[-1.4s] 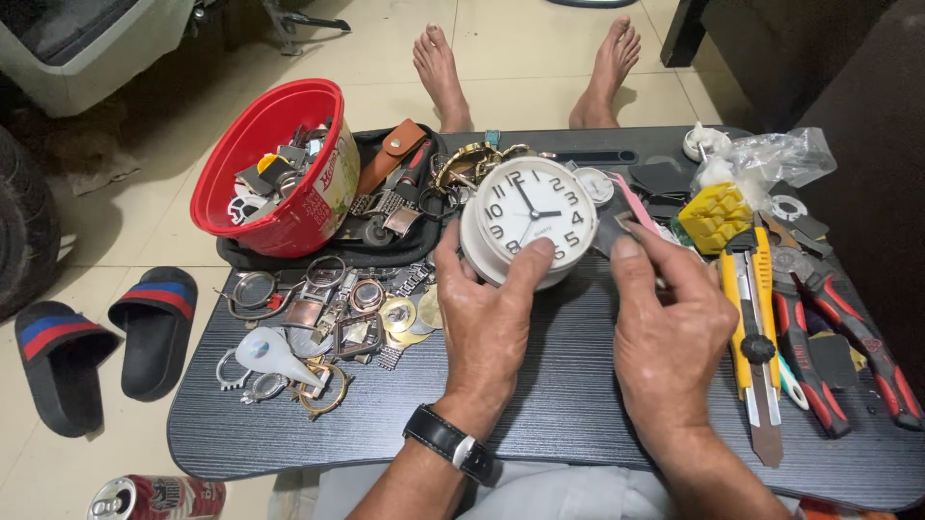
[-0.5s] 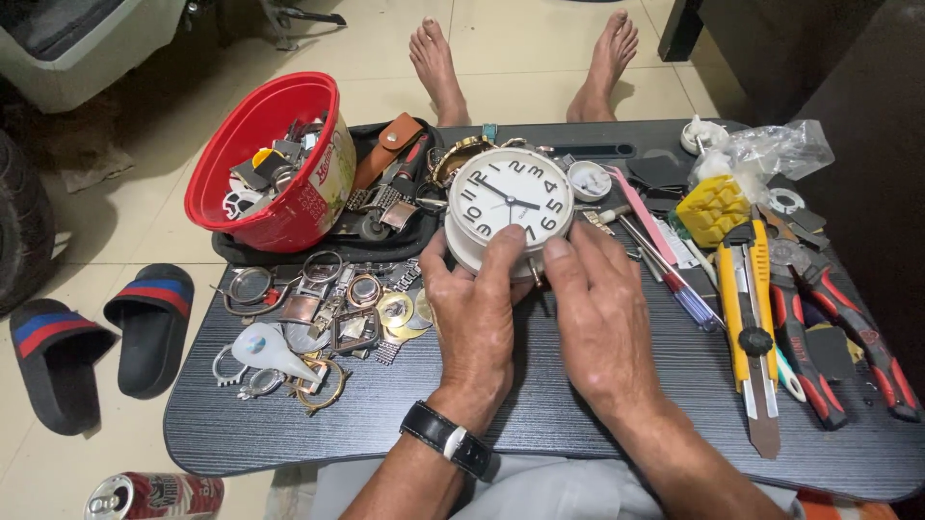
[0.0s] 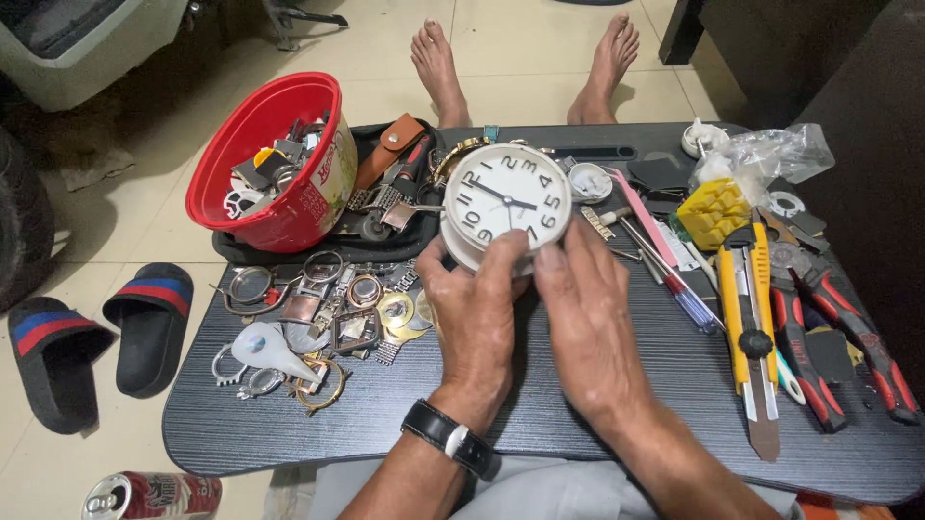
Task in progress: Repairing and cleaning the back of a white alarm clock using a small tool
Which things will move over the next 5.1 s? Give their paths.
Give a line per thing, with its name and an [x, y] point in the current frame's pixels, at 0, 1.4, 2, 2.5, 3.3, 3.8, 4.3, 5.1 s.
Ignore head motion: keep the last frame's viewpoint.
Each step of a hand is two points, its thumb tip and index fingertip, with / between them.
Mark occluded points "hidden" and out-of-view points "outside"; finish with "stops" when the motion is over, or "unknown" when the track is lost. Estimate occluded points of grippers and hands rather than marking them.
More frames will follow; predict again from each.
white alarm clock: [506, 208] [519, 215] [560, 247] [573, 263] [565, 249] [559, 265] [562, 280] [574, 300]
left hand: [524, 233]/[447, 234] [518, 228]/[465, 226] [505, 228]/[502, 220] [519, 232]/[515, 227] [517, 213]/[499, 228] [541, 252]/[506, 227] [539, 248]/[519, 231] [555, 267]/[540, 234]
right hand: [544, 243]/[557, 204] [600, 234]/[612, 220] [624, 201]/[617, 203] [648, 209]/[624, 219] [644, 211]/[626, 220] [641, 226]/[612, 218] [637, 239]/[603, 230] [624, 233]/[597, 237]

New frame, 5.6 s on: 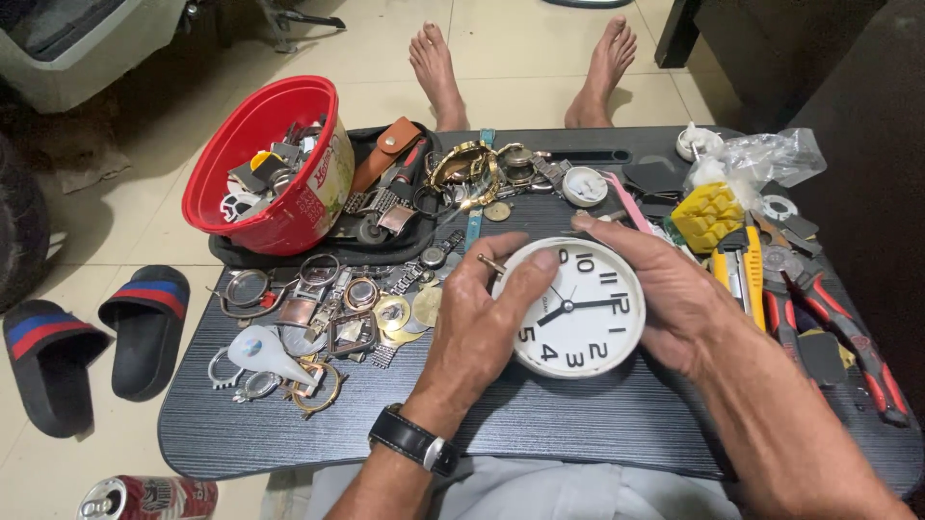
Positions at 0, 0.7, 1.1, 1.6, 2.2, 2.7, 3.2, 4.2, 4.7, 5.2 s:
white alarm clock: [569, 308] [553, 271] [550, 254] [544, 246] [516, 229] [514, 229] [529, 242] [546, 264] [513, 243] [498, 236]
small gray sandpaper piece: hidden hidden [611, 221] [616, 225] [589, 318] [570, 381] stops
pink tweezers: [632, 207] [632, 207] [632, 207] [632, 207] [632, 207] [632, 207] [632, 207] [632, 207] [632, 207] [615, 187]
left hand: [545, 264]/[523, 240] [504, 226]/[505, 239] [498, 217]/[494, 224] [505, 224]/[490, 227] [446, 214]/[491, 209] [440, 216]/[482, 202] [469, 223]/[498, 214] [557, 304]/[505, 234] [532, 284]/[468, 224] [524, 277]/[461, 224]
right hand: [591, 230]/[570, 237] [618, 245]/[602, 238] [594, 234]/[575, 211] [608, 233]/[597, 226] [577, 289]/[578, 268] [644, 233]/[645, 229] [620, 209]/[571, 211] [624, 221]/[589, 239] [651, 228]/[655, 221] [639, 207]/[647, 207]

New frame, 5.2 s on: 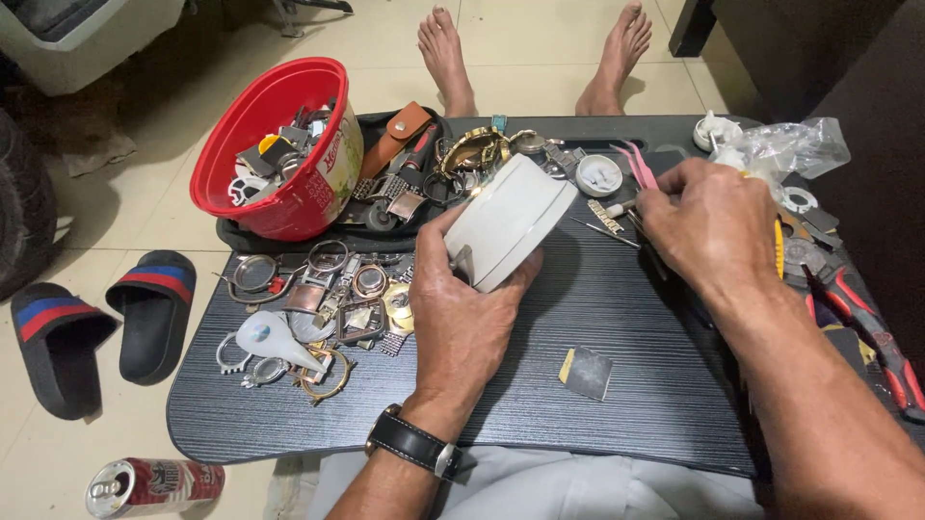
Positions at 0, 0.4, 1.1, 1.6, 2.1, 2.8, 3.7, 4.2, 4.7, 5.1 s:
white alarm clock: [510, 222] [504, 218] [502, 216] [507, 219] [503, 215] [503, 211] [498, 202] [516, 213] stops
pink tweezers: [640, 169] [645, 178] [624, 177] [573, 215] [573, 213] [568, 222] [565, 186] hidden [575, 161] [560, 206]
small cotton wad: [598, 175] [598, 175] [605, 157] [541, 182] [528, 185] [530, 201] [530, 189] [545, 179] [537, 149] [523, 197]
left hand: [537, 265]/[472, 210] [532, 261]/[470, 212] [532, 259]/[468, 212] [535, 262]/[472, 212] [516, 248]/[442, 187] [508, 194]/[478, 200] [514, 206]/[473, 197] [541, 254]/[483, 194] stops
right hand: [656, 194]/[665, 195] [644, 206]/[677, 157] [642, 190]/[647, 181] [594, 235]/[590, 209] [587, 245]/[577, 216] [582, 256]/[573, 215] [587, 231]/[570, 209] [614, 222]/[601, 200] [602, 183]/[593, 171] [597, 227]/[585, 211]

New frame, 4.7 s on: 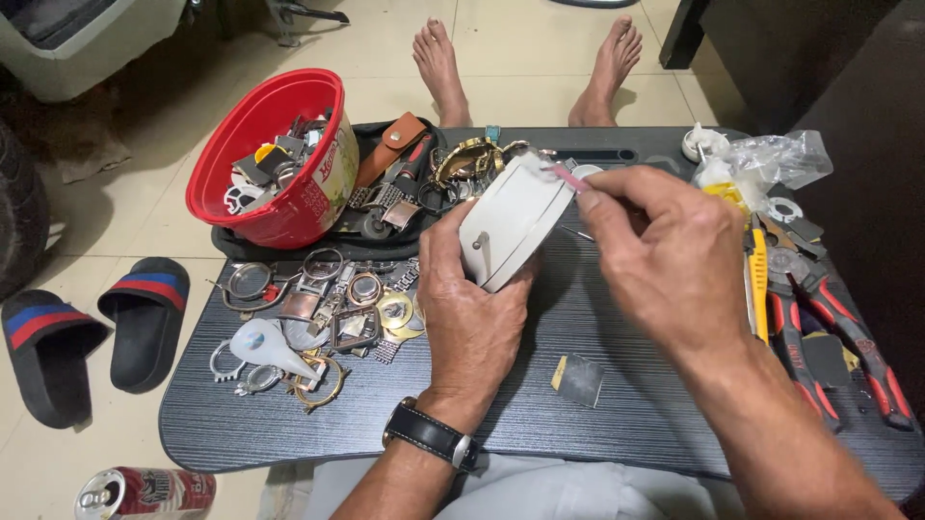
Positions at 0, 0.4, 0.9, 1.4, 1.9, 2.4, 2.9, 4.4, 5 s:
pink tweezers: [569, 179] [560, 219] [530, 189] [554, 248] [509, 238] [581, 184] [580, 192] [557, 221] [550, 233]
small cotton wad: [533, 162] [520, 207] [492, 178] [516, 236] [478, 227] [551, 168] [553, 176] [514, 208] [512, 220]
left hand: [535, 263]/[480, 203] [532, 260]/[476, 205] [535, 263]/[477, 203] [544, 261]/[480, 202] [531, 263]/[475, 202] [538, 260]/[477, 205] [516, 274]/[469, 219] [509, 272]/[473, 215] [508, 271]/[469, 219]
right hand: [594, 194]/[586, 183] [590, 237]/[579, 222] [558, 208]/[549, 197] [584, 281]/[570, 255] [544, 265]/[529, 247] [604, 203]/[599, 190] [602, 216]/[595, 208] [584, 247]/[569, 232] [577, 264]/[563, 244]

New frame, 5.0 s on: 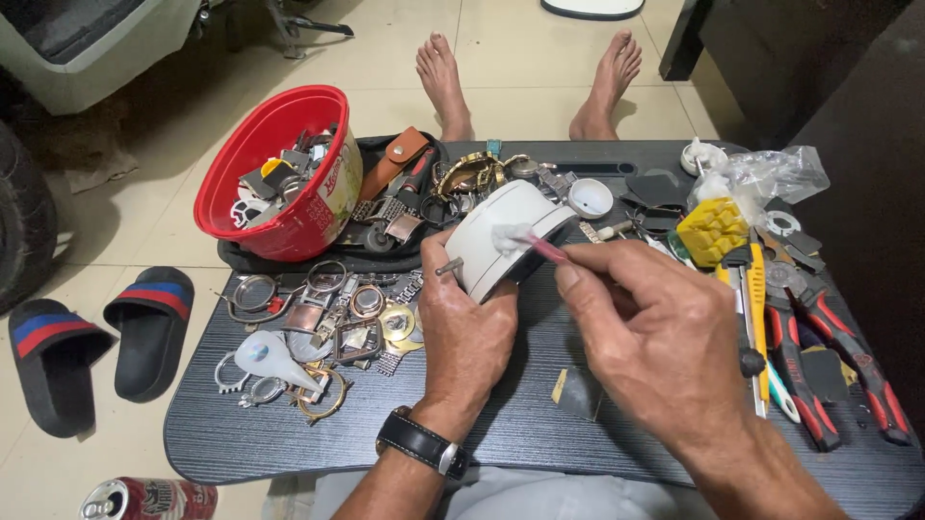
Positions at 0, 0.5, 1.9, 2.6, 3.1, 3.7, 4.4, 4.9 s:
white alarm clock: [509, 238] [517, 241] [553, 241] [552, 244] [561, 244] [555, 237] stops
pink tweezers: [548, 250] [599, 228] [636, 230] [616, 220] [604, 224] [582, 221] [607, 212] [605, 215]
small cotton wad: [510, 237] [568, 208] [619, 202] [586, 197] [572, 212] [547, 207] [578, 195] [577, 201]
left hand: [508, 285]/[470, 234] [516, 287]/[476, 232] [556, 297]/[492, 245] [568, 296]/[507, 224] [586, 260]/[574, 197] [578, 267]/[532, 158] [564, 275]/[562, 191] [562, 276]/[524, 173]
right hand: [575, 281]/[561, 260] [622, 260]/[619, 244] [648, 256]/[635, 249] [639, 248]/[635, 231] [628, 254]/[625, 230] [612, 251]/[600, 230] [625, 242]/[622, 223] [630, 238]/[624, 221]

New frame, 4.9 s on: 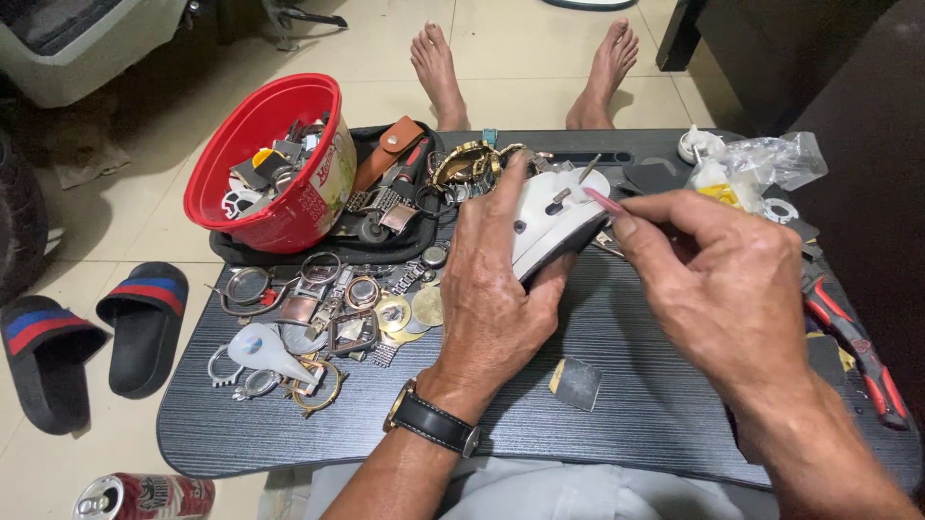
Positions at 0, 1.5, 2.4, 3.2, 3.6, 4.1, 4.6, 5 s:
white alarm clock: [555, 224] [544, 227] [528, 231] [536, 230] [543, 237] [546, 237] [550, 238] [556, 240]
pink tweezers: [604, 202] [625, 192] [573, 214] [549, 228] [600, 192] [608, 190] [629, 210] [617, 209]
small cotton wad: [575, 188] [587, 168] [537, 201] [511, 219] [564, 179] [579, 177] [598, 198] [579, 194]
left hand: [560, 264]/[522, 159] [555, 265]/[476, 201] [564, 264]/[510, 184] [554, 266]/[497, 173] [559, 275]/[483, 178] [557, 278]/[480, 178] [550, 279]/[504, 198] [549, 284]/[504, 203]
right hand: [628, 226]/[623, 209] [645, 227]/[639, 210] [607, 248]/[594, 224] [569, 256]/[556, 236] [627, 208]/[631, 202] [635, 205]/[637, 205] [654, 234]/[660, 234] [645, 237]/[641, 224]

